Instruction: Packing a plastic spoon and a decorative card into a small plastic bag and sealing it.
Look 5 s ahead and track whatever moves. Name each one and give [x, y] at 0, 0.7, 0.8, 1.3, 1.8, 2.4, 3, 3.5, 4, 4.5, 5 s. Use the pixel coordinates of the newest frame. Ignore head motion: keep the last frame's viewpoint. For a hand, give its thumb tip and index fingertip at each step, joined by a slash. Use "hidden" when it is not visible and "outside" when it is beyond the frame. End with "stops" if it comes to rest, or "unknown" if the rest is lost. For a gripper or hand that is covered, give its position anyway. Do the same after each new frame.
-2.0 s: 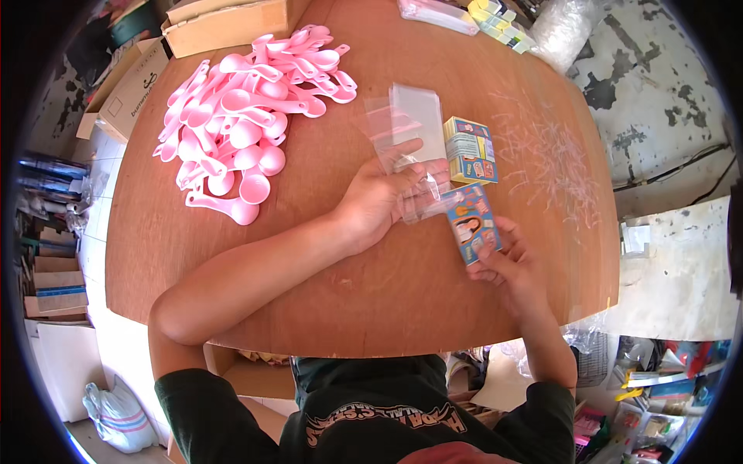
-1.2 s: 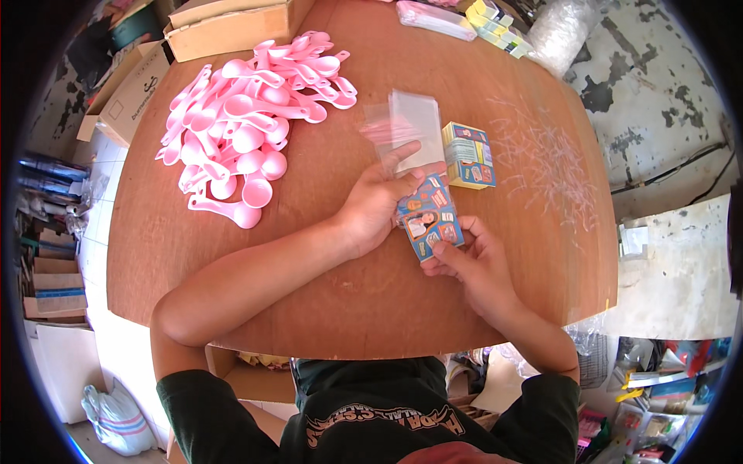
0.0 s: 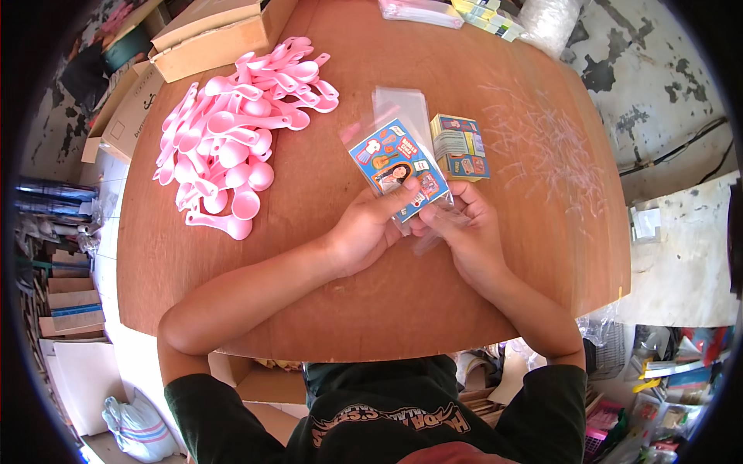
blue illustrated card with yellow back: [398, 171] [396, 186] [395, 186] [395, 185] [400, 186] [398, 187] [382, 176] [387, 179] [392, 181] [400, 188] [384, 175]
clear plastic bag: [397, 177] [395, 186] [394, 186] [394, 189] [403, 197] [401, 198] [389, 182] [395, 186] [405, 198] [413, 204] [405, 209]
left hand: [410, 180]/[435, 181] [391, 161]/[417, 156] [394, 164]/[420, 161] [400, 172]/[427, 170] [414, 186]/[438, 183] [402, 176]/[430, 173] [377, 157]/[410, 151] [381, 157]/[418, 154] [389, 163]/[420, 154] [404, 175]/[434, 170] [400, 172]/[418, 156]
right hand: [428, 207]/[431, 189] [428, 218]/[421, 212] [429, 218]/[422, 212] [424, 222]/[417, 216] [425, 222]/[420, 220] [422, 225]/[417, 223] [432, 219]/[425, 214] [429, 222]/[426, 211] [426, 227]/[427, 207] [420, 228]/[414, 216] [428, 231]/[445, 214]

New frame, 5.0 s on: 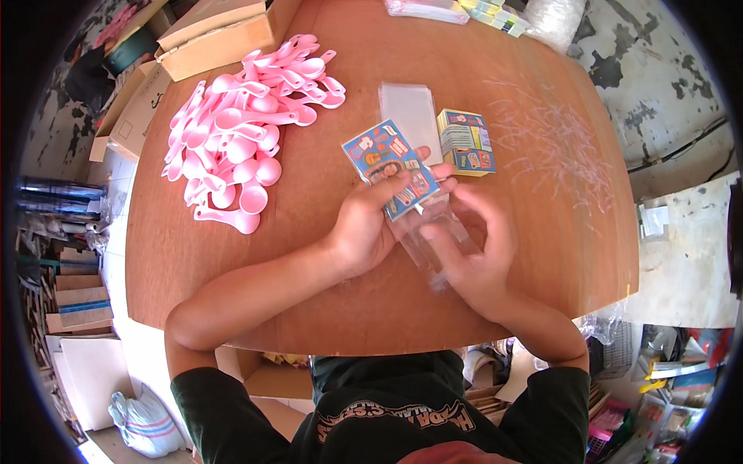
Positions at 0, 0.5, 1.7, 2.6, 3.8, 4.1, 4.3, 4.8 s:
blue illustrated card with yellow back: [390, 169] [388, 162] [390, 162] [394, 159] [390, 166] [399, 173] [408, 176] [444, 224]
clear plastic bag: [411, 203] [397, 200] [396, 200] [400, 199] [403, 200] [411, 201] [428, 196] [456, 212]
pink plastic spoon: hidden hidden [505, 140] [480, 153] [416, 202] [411, 185] [422, 174] [467, 217]
left hand: [406, 167]/[424, 151] [402, 159]/[420, 157] [408, 165]/[419, 147] [410, 161]/[423, 141] [397, 154]/[428, 160] [397, 157]/[432, 165] [387, 147]/[436, 158] [466, 263]/[459, 169]
right hand: [434, 225]/[451, 207] [326, 83]/[320, 69] [467, 102]/[479, 93] [504, 182]/[505, 191] [448, 252]/[440, 232] [441, 235]/[434, 210] [478, 200]/[468, 189] [482, 182]/[476, 189]

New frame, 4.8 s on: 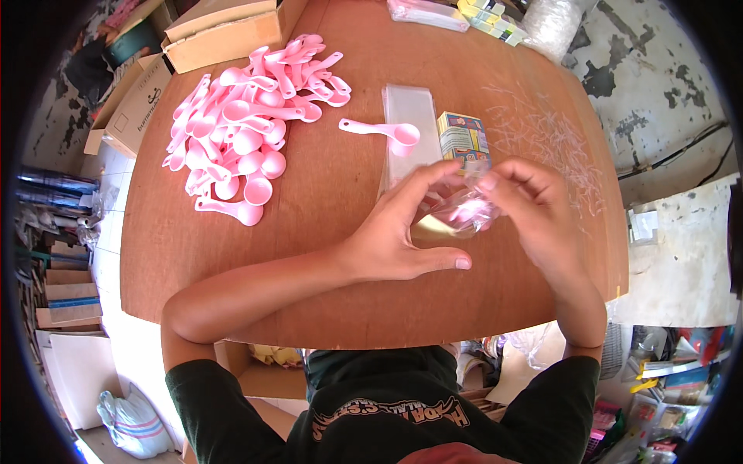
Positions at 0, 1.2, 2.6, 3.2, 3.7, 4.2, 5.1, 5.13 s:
blue illustrated card with yellow back: [447, 218] [414, 285] [421, 259] [464, 226] [431, 253] [430, 249] [428, 243] [429, 243]
clear plastic bag: [459, 206] [424, 255] [432, 236] [477, 213] [432, 232] [432, 237] [430, 230] [430, 230]
pink plastic spoon: [469, 211] [430, 255] [437, 231] [484, 218] [439, 223] [439, 219] [440, 213] [440, 213]
left hand: [466, 256]/[462, 166] [434, 201]/[442, 196] [430, 193]/[435, 168] [404, 170]/[436, 158] [427, 196]/[429, 181] [410, 193]/[426, 192] [427, 204]/[428, 176] [428, 205]/[428, 177]
right hand: [484, 178]/[477, 186] [456, 184]/[461, 175] [542, 145]/[538, 137] [508, 203]/[505, 199] [455, 194]/[445, 192] [461, 199]/[451, 197] [453, 212]/[449, 199] [453, 212]/[449, 199]

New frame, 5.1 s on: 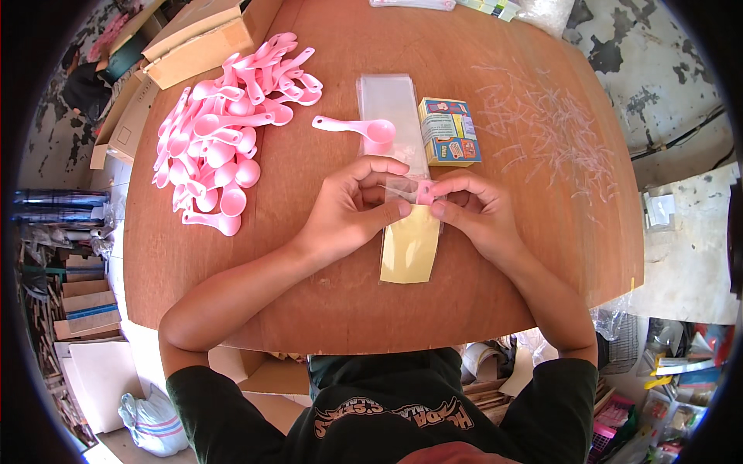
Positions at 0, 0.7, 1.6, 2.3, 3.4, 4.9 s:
blue illustrated card with yellow back: hidden hidden hidden hidden [482, 157] [426, 238]
clear plastic bag: hidden hidden [377, 192] [389, 156] [397, 184] [379, 180]
left hand: [406, 203]/[406, 171] [404, 204]/[404, 171] [273, 412]/[284, 406] [393, 225]/[426, 253] [391, 172]/[411, 154] [371, 160]/[374, 133]
right hand: [437, 208]/[432, 194] [438, 205]/[434, 187] [425, 215]/[418, 205] [433, 202]/[433, 197] [511, 172]/[510, 169] [433, 268]/[426, 261]

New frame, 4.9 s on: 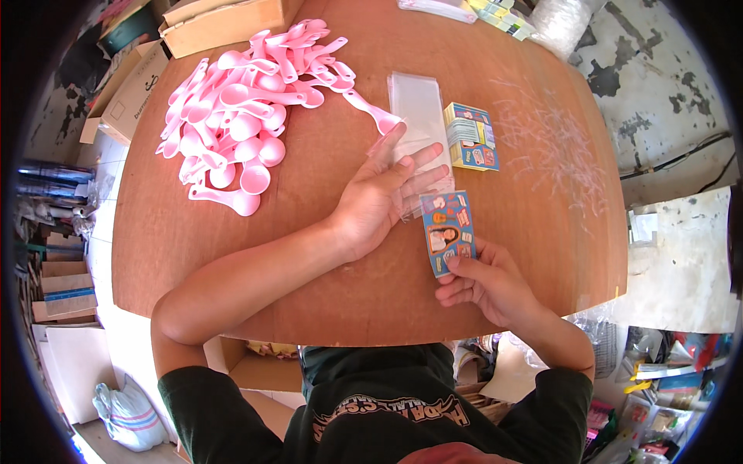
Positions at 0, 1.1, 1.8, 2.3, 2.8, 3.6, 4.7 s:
blue illustrated card with yellow back: [448, 233] [426, 189] [430, 201] [420, 188] [413, 189] [412, 196] [406, 180]
clear plastic bag: [411, 174] [409, 179] [420, 192] [412, 182] [420, 193] [429, 214] [409, 208]
left hand: [410, 153]/[405, 129] [427, 174]/[445, 160] [432, 184]/[451, 185] [420, 174]/[440, 177] [440, 200]/[447, 178] [441, 204]/[457, 193] [428, 183]/[447, 181]
right hand: [455, 261]/[445, 256] [441, 216]/[436, 213] [447, 223]/[440, 218] [452, 216]/[442, 209] [452, 219]/[446, 193] [439, 228]/[435, 231] [371, 109]/[372, 83]

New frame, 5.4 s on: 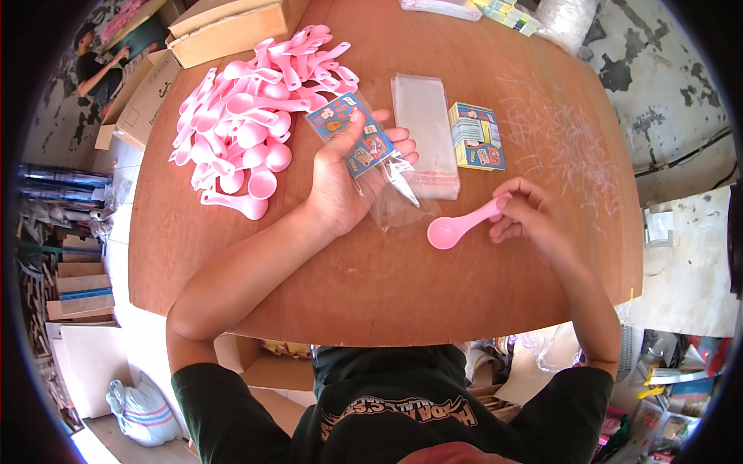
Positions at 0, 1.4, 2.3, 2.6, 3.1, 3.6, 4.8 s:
pink plastic spoon: [467, 222] [431, 155] [434, 228] [431, 226] [433, 243] [428, 247] [439, 219]
blue illustrated card with yellow back: [351, 135] [384, 147] [419, 268] [420, 268] [416, 283] [407, 285] [430, 258]
clear plastic bag: [370, 162] [423, 166] [431, 242] [432, 235] [428, 254] [425, 256] [436, 219]
left hand: [354, 111]/[386, 117] [358, 117]/[400, 119] [433, 190]/[461, 184] [437, 201]/[443, 173] [426, 216]/[447, 187] [422, 222]/[445, 194] [429, 191]/[430, 151]
right hand: [504, 196]/[494, 196] [482, 188]/[471, 168] [453, 178]/[453, 189] [456, 169]/[453, 172] [458, 190]/[464, 188] [473, 177]/[477, 177] [586, 125]/[583, 117]

